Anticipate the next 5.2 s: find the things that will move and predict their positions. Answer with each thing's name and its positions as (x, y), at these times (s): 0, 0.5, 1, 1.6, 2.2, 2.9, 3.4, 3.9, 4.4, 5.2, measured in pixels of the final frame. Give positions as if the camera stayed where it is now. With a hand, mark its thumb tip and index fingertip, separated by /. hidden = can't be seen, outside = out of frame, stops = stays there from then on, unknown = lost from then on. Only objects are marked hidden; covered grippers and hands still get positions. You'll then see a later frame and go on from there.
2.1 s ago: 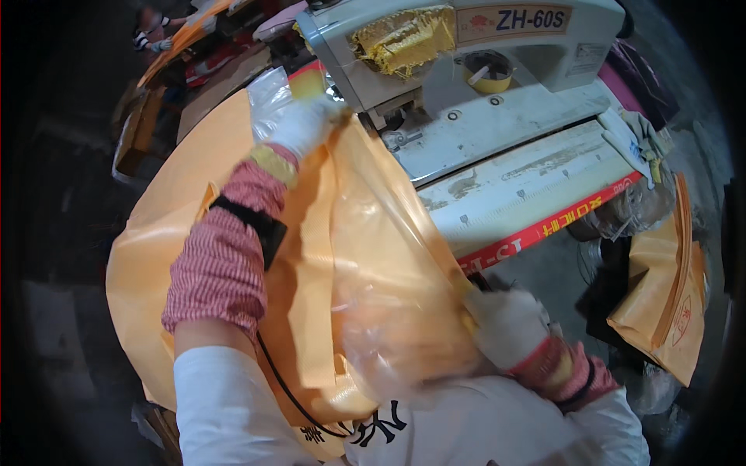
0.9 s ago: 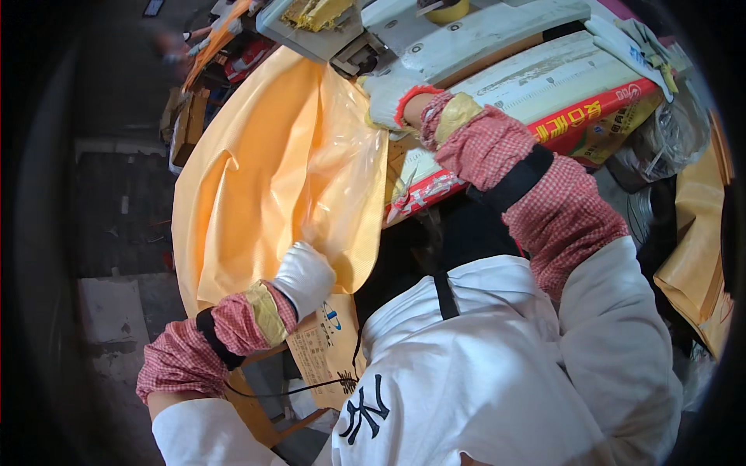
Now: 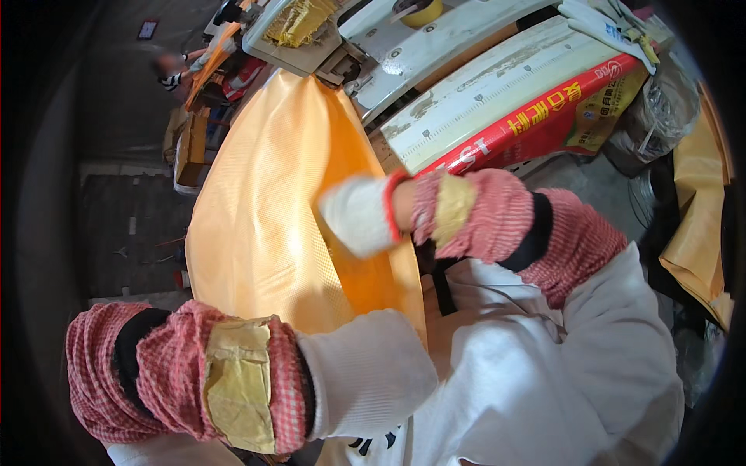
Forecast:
orange woven sack with plastic liner: (291, 210) (302, 197) (281, 141) (270, 137) (286, 173) (287, 165) (293, 203) (285, 175) (281, 178) (245, 171)
left hand: (386, 396)/(378, 385) (386, 383)/(381, 374) (327, 245)/(302, 218) (347, 246)/(340, 233) (395, 313)/(371, 301) (343, 270)/(328, 256) (348, 147)/(345, 144) (358, 172)/(355, 149) (389, 190)/(379, 181) (257, 287)/(216, 264)
right hand: (361, 218)/(354, 205) (366, 130)/(372, 136) (367, 152)/(373, 156) (358, 159)/(360, 155) (356, 151)/(359, 148) (374, 149)/(380, 143) (384, 161)/(390, 147) (377, 128)/(396, 143) (382, 137)/(392, 147) (318, 134)/(317, 130)

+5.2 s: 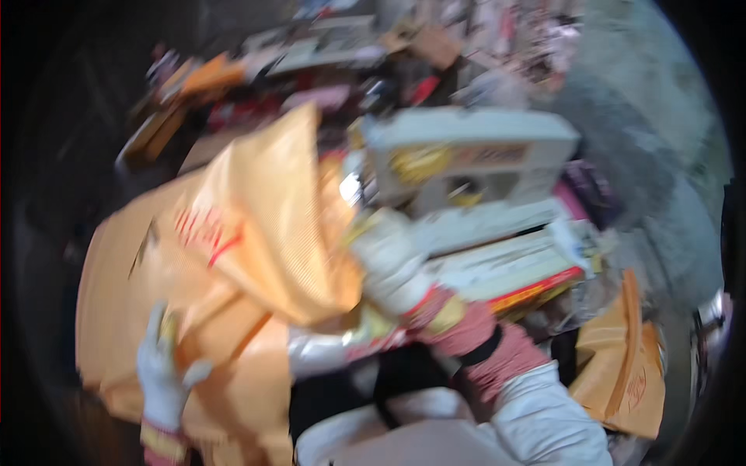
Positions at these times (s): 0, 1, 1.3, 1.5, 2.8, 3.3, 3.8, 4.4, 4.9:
orange woven sack with plastic liner: (239, 233) (183, 311) (163, 409) (169, 425) outside (235, 457) (226, 425) stops
orange woven sack with plastic liner: (117, 315) (117, 315) (117, 315) (117, 315) (117, 315) (117, 315) (117, 315) (184, 257) (202, 258)
left hand: (202, 363)/(174, 317) (169, 425)/(202, 413) (178, 460)/(195, 435) outside/(217, 451) outside outside outside (276, 207)/(274, 198) (215, 166)/(223, 161)
right hand: (357, 257)/(357, 253) (237, 439)/(247, 417) outside outside (211, 392)/(213, 385) (278, 371)/(279, 359) (306, 427)/(299, 423) (306, 283)/(300, 279) (301, 153)/(312, 157)

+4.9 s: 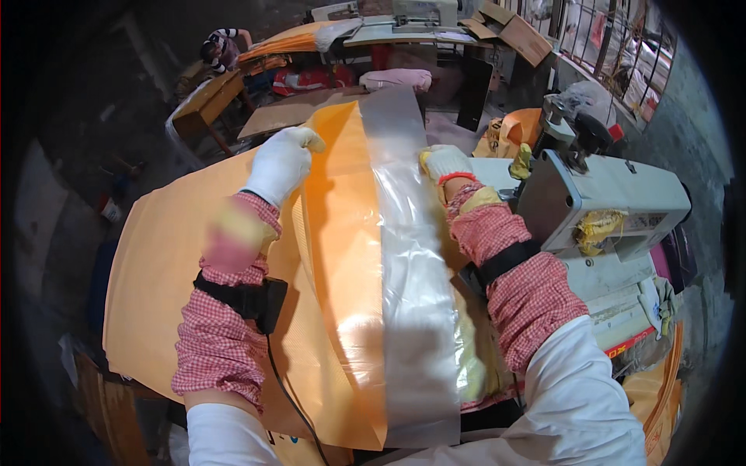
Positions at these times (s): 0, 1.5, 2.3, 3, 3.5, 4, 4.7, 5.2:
orange woven sack with plastic liner: (280, 274) (290, 283) (293, 293) (261, 350) (267, 379) (551, 366) (487, 363) (510, 397)
left hand: (306, 153)/(317, 146) (209, 125)/(223, 122) (255, 111)/(264, 99) (110, 347)/(99, 342) (327, 31)/(321, 16) (474, 228)/(477, 225) (451, 200)/(456, 192) (518, 258)/(505, 249)
right hand: (418, 151)/(428, 157) (345, 215)/(340, 204) (384, 221)/(381, 198) (362, 214)/(363, 201) (355, 393)/(359, 369) (541, 413)/(536, 396) (511, 346)/(507, 327) (509, 294)/(495, 283)

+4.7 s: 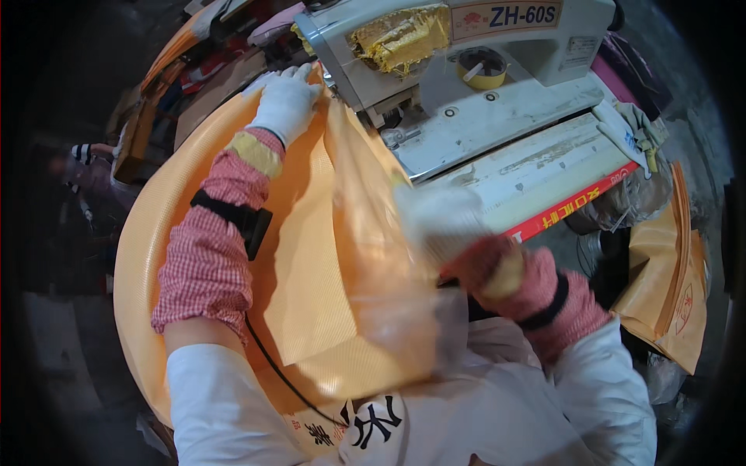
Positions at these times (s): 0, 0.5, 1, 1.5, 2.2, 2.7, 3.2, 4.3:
orange woven sack with plastic liner: (303, 256) (316, 281) (407, 261) (418, 335) (360, 178) (460, 300) (425, 351) (378, 220)
left hand: (308, 105)/(313, 95) (321, 128)/(317, 126) (396, 407)/(415, 354) outside (396, 375)/(355, 337) (461, 454)/(445, 449) outside (401, 376)/(399, 365)
right hand: (424, 223)/(412, 203) (384, 167)/(373, 161) (390, 182)/(385, 167) (351, 178)/(350, 166) (340, 220)/(344, 204) (381, 257)/(374, 231) (380, 203)/(378, 184) (383, 221)/(378, 221)

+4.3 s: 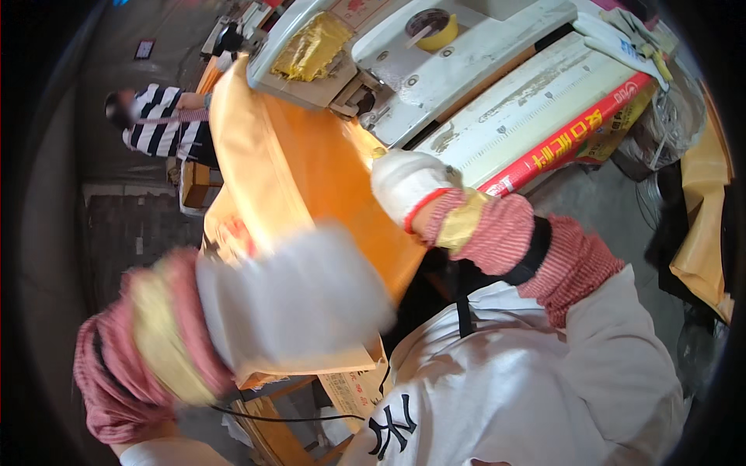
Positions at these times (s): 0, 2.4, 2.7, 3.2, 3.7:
orange woven sack with plastic liner: (297, 192) (313, 412) (369, 401) (365, 389) (279, 358)
left hand: (339, 311)/(341, 303) outside/(389, 465) (449, 442)/(458, 438) (447, 446)/(448, 449) (263, 227)/(257, 221)
right hand: (387, 195)/(386, 196) (279, 334)/(266, 331) (349, 320)/(342, 321) (359, 328)/(353, 327) (305, 279)/(296, 276)

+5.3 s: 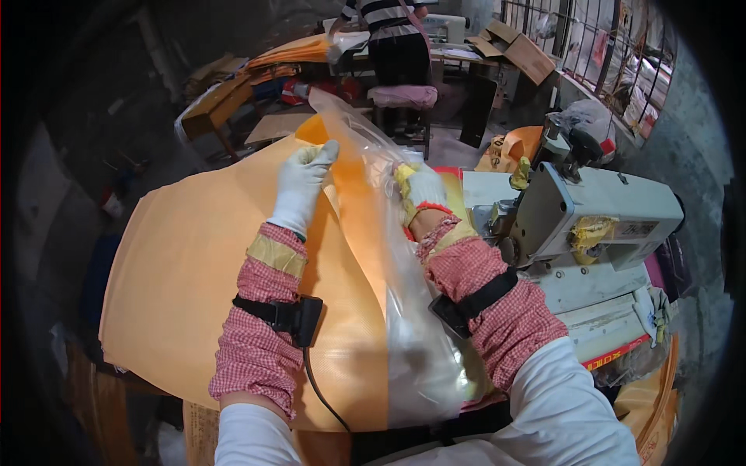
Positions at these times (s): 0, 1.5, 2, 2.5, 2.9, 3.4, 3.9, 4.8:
orange woven sack with plastic liner: (245, 274) (242, 289) (249, 312) (362, 354) (359, 365) (338, 324) (349, 350) (310, 281)
left hand: (345, 143)/(342, 150) (109, 395)/(105, 392) (316, 23)/(308, 19) (468, 228)/(476, 227) (477, 253)/(480, 249) (464, 246)/(467, 240) (579, 352)/(577, 316) outside
right hand: (394, 167)/(392, 168) (372, 202)/(369, 186) (363, 415)/(360, 404) (534, 428)/(527, 409) (524, 443)/(522, 435) (507, 330)/(500, 317) (522, 313)/(510, 293) (480, 295)/(478, 282)

